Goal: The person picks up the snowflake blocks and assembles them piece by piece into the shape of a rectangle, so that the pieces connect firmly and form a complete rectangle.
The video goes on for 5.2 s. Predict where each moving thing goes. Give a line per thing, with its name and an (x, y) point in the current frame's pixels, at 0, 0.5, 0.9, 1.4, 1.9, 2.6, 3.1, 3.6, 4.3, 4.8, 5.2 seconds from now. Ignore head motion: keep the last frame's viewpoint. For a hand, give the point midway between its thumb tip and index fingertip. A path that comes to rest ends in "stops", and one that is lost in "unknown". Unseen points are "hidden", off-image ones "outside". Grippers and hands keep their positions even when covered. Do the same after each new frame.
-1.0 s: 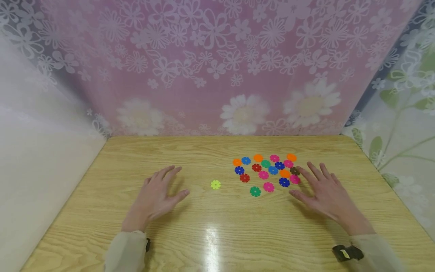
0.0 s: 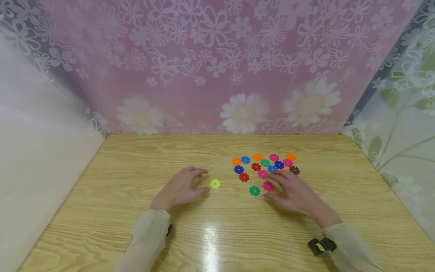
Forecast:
yellow snowflake block: (215, 184) (215, 184) (215, 184) (215, 184) (215, 184) (216, 184) (216, 185) (215, 185) (216, 179) (222, 180) (227, 180)
green snowflake block: (255, 190) (255, 190) (255, 190) (255, 190) (254, 191) (254, 191) (254, 191) (255, 191) (252, 184) (245, 181) (241, 180)
left hand: (213, 181) (218, 182) (221, 185) (221, 185) (220, 186) (221, 186) (221, 186) (219, 186) (220, 179) (225, 179) (228, 179)
right hand: (269, 186) (261, 189) (260, 191) (260, 191) (260, 191) (260, 192) (259, 192) (259, 192) (259, 186) (251, 183) (247, 181)

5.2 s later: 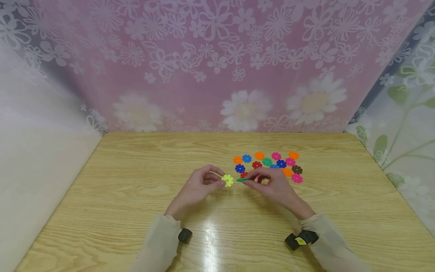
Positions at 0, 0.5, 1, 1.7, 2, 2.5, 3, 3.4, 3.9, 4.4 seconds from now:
yellow snowflake block: (228, 181) (229, 181) (230, 179) (229, 176) (226, 177) (221, 179) (216, 179) stops
green snowflake block: (243, 180) (239, 180) (239, 178) (237, 177) (235, 180) (232, 181) (227, 179) stops
right hand: (249, 182) (245, 182) (246, 180) (247, 179) (244, 181) (245, 183) (265, 182) (274, 186) (279, 192) (277, 194)

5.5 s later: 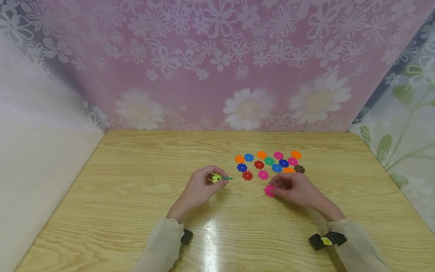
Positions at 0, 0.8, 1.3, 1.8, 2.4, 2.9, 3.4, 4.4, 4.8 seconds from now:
pink snowflake block: (271, 191) (251, 181) (243, 179) (240, 179) (238, 180) (237, 180) (233, 178) (229, 180) (227, 178)
right hand: (274, 189) (257, 180) (250, 177) (246, 176) (244, 176) (242, 177) (242, 176) (243, 178) (253, 179)

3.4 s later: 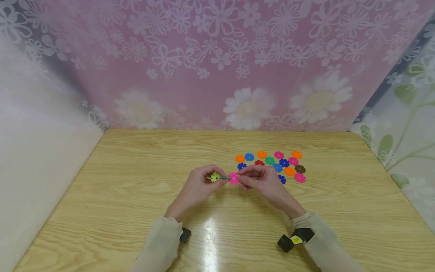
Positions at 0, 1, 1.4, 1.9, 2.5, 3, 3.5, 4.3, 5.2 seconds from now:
green snowflake block: (224, 178) (220, 180) (219, 178) (217, 179) stops
pink snowflake block: (234, 178) (229, 180) (227, 178) (226, 179) (225, 179) stops
red snowflake block: (247, 175) (247, 175) (247, 175) (247, 175) (249, 176) (244, 174) (237, 177) (234, 176) (232, 176)
right hand: (243, 176) (243, 178) (253, 179) (253, 176) (253, 177) (250, 175) (245, 177) (241, 178) (239, 179)

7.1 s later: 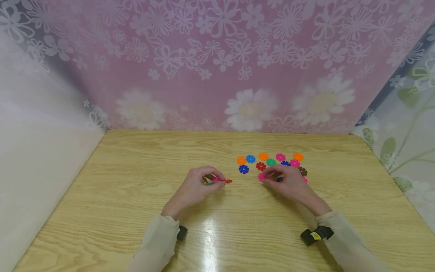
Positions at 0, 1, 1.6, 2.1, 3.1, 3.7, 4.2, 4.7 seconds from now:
yellow snowflake block: (206, 181) (208, 181) (209, 182) (209, 182) (214, 200) (214, 200) hidden hidden
pink snowflake block: (217, 180) (217, 181) (218, 182) (218, 182) (224, 185) (224, 185) (218, 182) (219, 182)
pink snowflake block: (262, 177) (262, 177) (262, 178) (263, 177) (245, 174) (239, 173) (238, 180) (237, 182)
right hand: (267, 178) (267, 179) (268, 180) (267, 177) (251, 172) (245, 171) (244, 178) (245, 179)

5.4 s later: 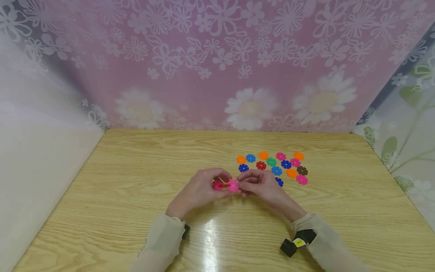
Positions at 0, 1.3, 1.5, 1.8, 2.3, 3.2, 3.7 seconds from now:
right hand: (242, 182) (275, 181) (281, 182) (282, 184) stops

